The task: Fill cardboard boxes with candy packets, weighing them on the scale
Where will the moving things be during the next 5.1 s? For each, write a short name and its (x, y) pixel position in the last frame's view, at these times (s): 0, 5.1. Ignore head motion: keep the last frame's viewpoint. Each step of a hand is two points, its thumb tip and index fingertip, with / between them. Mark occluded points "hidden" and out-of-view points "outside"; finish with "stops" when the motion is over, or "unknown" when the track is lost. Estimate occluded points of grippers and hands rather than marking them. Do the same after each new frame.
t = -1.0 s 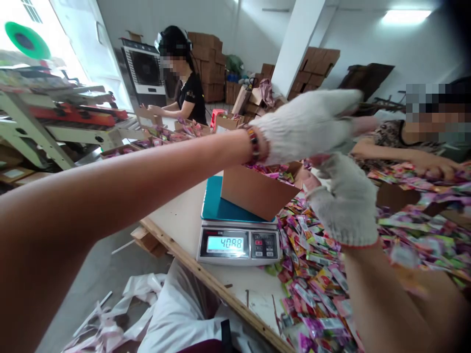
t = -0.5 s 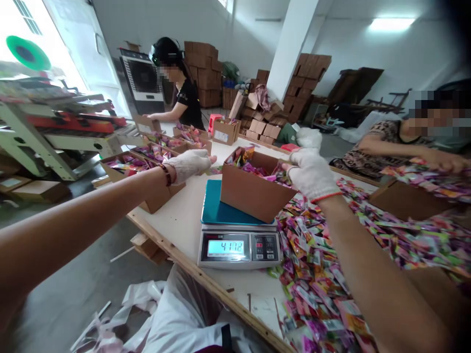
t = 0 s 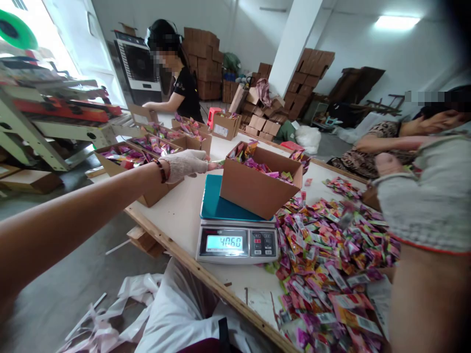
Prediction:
left hand: (219, 166)/(212, 166) (166, 192)/(154, 187)

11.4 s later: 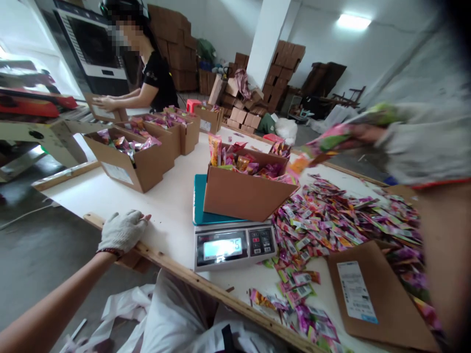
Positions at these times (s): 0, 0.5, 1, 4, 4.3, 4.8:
handful of candy packets: (340, 137) (268, 129) (231, 129) hidden hidden hidden
handful of candy packets: hidden hidden hidden (255, 155) (282, 140) (313, 167)
left hand: (149, 217)/(142, 225) (149, 217)/(141, 225) (149, 216)/(142, 226) (149, 198)/(136, 200) (150, 210)/(144, 215) (151, 210)/(145, 213)
right hand: (335, 132)/(331, 138) (259, 140)/(264, 131) (220, 133)/(223, 124) (261, 170)/(259, 166) (288, 148)/(293, 148) unknown

